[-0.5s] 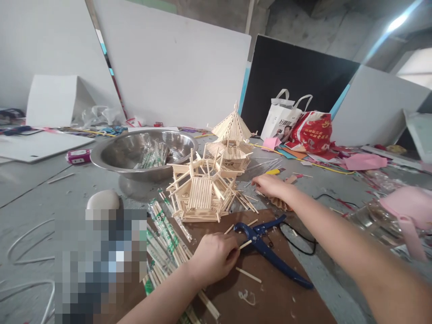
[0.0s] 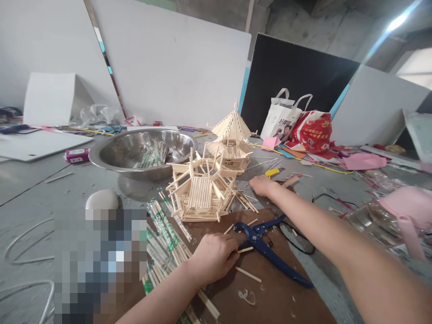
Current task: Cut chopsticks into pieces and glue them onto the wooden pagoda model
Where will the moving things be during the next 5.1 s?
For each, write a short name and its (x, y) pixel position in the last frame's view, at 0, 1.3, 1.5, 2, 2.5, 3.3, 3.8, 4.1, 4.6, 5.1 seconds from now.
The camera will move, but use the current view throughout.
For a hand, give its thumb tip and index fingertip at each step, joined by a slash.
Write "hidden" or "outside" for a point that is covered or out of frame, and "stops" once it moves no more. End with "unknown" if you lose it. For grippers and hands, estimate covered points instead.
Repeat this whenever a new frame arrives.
blue cutting pliers: (263, 243) (263, 243) (263, 243) (263, 243) (263, 243) (263, 243) (263, 243) (263, 243) (270, 242) (273, 240)
short chopstick piece: (244, 249) (245, 248) (244, 248) (245, 248) (246, 240) (231, 227) (232, 230) (232, 231) (242, 229) (235, 226)
short chopstick piece: (248, 274) (248, 274) (248, 274) (248, 274) (248, 274) (248, 274) (244, 256) (243, 254) (242, 251) (241, 248)
left hand: (236, 254)/(233, 257) (236, 254)/(233, 256) (236, 254)/(233, 256) (237, 252)/(234, 257) (238, 245)/(235, 252) (229, 232)/(225, 240) (241, 244)/(236, 256) (248, 256)/(242, 264) (238, 237)/(237, 244) (234, 234)/(232, 239)

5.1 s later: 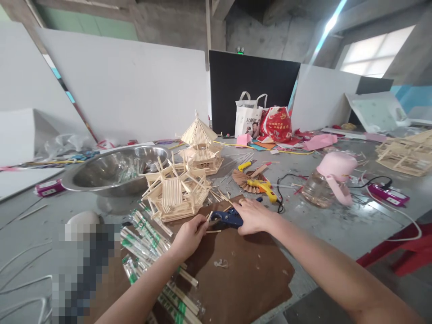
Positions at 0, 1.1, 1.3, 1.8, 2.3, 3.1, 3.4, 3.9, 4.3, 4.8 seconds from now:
blue cutting pliers: (232, 218) (221, 215) (218, 221) (218, 229) stops
short chopstick piece: (209, 217) (204, 222) (207, 226) (210, 232) (212, 231) (212, 230) (207, 229) stops
left hand: (207, 223)/(207, 229) (199, 230)/(202, 233) (202, 232)/(205, 236) (206, 237)/(212, 232) (207, 238)/(213, 232) (206, 237)/(213, 232) (206, 235)/(210, 236) (205, 234)/(206, 243) stops
right hand: (240, 231)/(235, 211) (231, 219)/(226, 203) (228, 225)/(223, 208) (229, 231)/(221, 216) (230, 231)/(221, 216) (229, 231)/(222, 216) (229, 230)/(223, 216) (228, 230)/(224, 219) (227, 230)/(224, 222) (226, 230)/(227, 225)

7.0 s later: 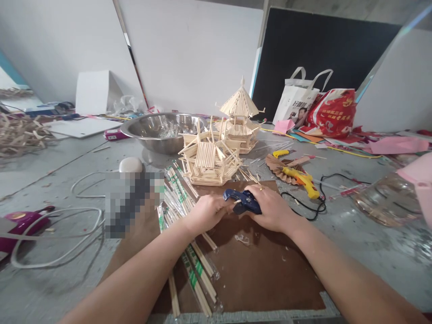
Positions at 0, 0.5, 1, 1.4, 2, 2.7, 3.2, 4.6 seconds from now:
blue cutting pliers: (245, 201) (245, 201) (246, 199) (246, 196) (244, 195) (244, 197) (244, 197) (249, 189)
short chopstick piece: (233, 203) (234, 202) (232, 201) (228, 197) (227, 197) (228, 198) (227, 197) (230, 189)
left hand: (229, 206)/(231, 214) (223, 207)/(234, 210) (226, 207)/(228, 218) (230, 203)/(230, 213) (231, 201)/(230, 209) (228, 203)/(231, 206) (223, 203)/(226, 210) (231, 193)/(232, 204)
right hand: (250, 212)/(244, 193) (251, 210)/(246, 194) (252, 208)/(248, 196) (252, 207)/(249, 197) (251, 206)/(252, 199) (250, 208)/(249, 194) (251, 208)/(249, 195) (253, 197)/(256, 186)

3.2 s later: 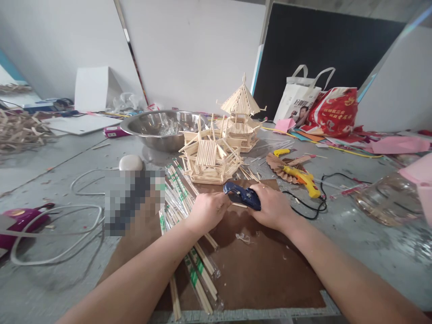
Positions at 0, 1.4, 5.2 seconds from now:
blue cutting pliers: (245, 195) (250, 187) (254, 200)
short chopstick piece: (228, 195) (231, 187) (215, 168)
left hand: (224, 201)/(227, 208) (232, 192)/(232, 202) (220, 174)/(218, 184)
right hand: (252, 206)/(250, 193) (254, 196)/(257, 184) (276, 312)/(265, 323)

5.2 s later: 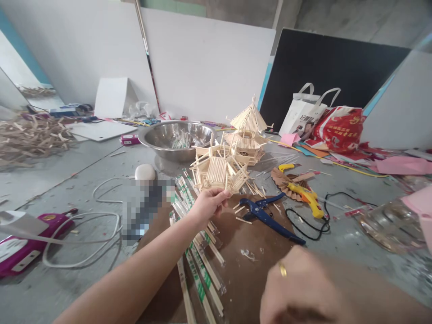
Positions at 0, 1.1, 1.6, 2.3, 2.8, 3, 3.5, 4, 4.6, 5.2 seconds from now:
left hand: (231, 191)/(227, 199) (227, 184)/(223, 192) (227, 184)/(223, 191) (225, 183)/(224, 189) (226, 185)/(224, 190) (226, 184)/(224, 189) (227, 183)/(224, 189) (226, 185)/(224, 188) (225, 182)/(224, 188) (225, 181)/(223, 187)
right hand: outside (232, 184)/(222, 175) (232, 182)/(221, 174) (228, 181)/(224, 180) (234, 182)/(229, 167) (232, 182)/(228, 166) (230, 182)/(225, 169) (231, 182)/(225, 170) (236, 182)/(230, 165) (310, 181)/(306, 180)

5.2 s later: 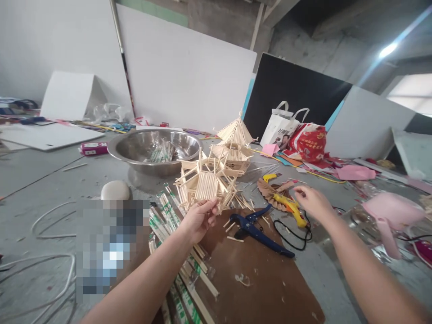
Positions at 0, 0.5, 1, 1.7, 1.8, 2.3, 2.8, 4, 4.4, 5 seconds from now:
yellow hot glue gun: (292, 206) (290, 208) (296, 188) (242, 174) (240, 173) (238, 173) (235, 173) (234, 173) (234, 174) (231, 175)
right hand: (296, 194)/(291, 192) (288, 210)/(294, 205) (295, 196)/(295, 195) (245, 183)/(253, 190) (243, 182)/(252, 189) (240, 182)/(241, 180) (240, 183)/(240, 181) (239, 182)/(236, 177) stops

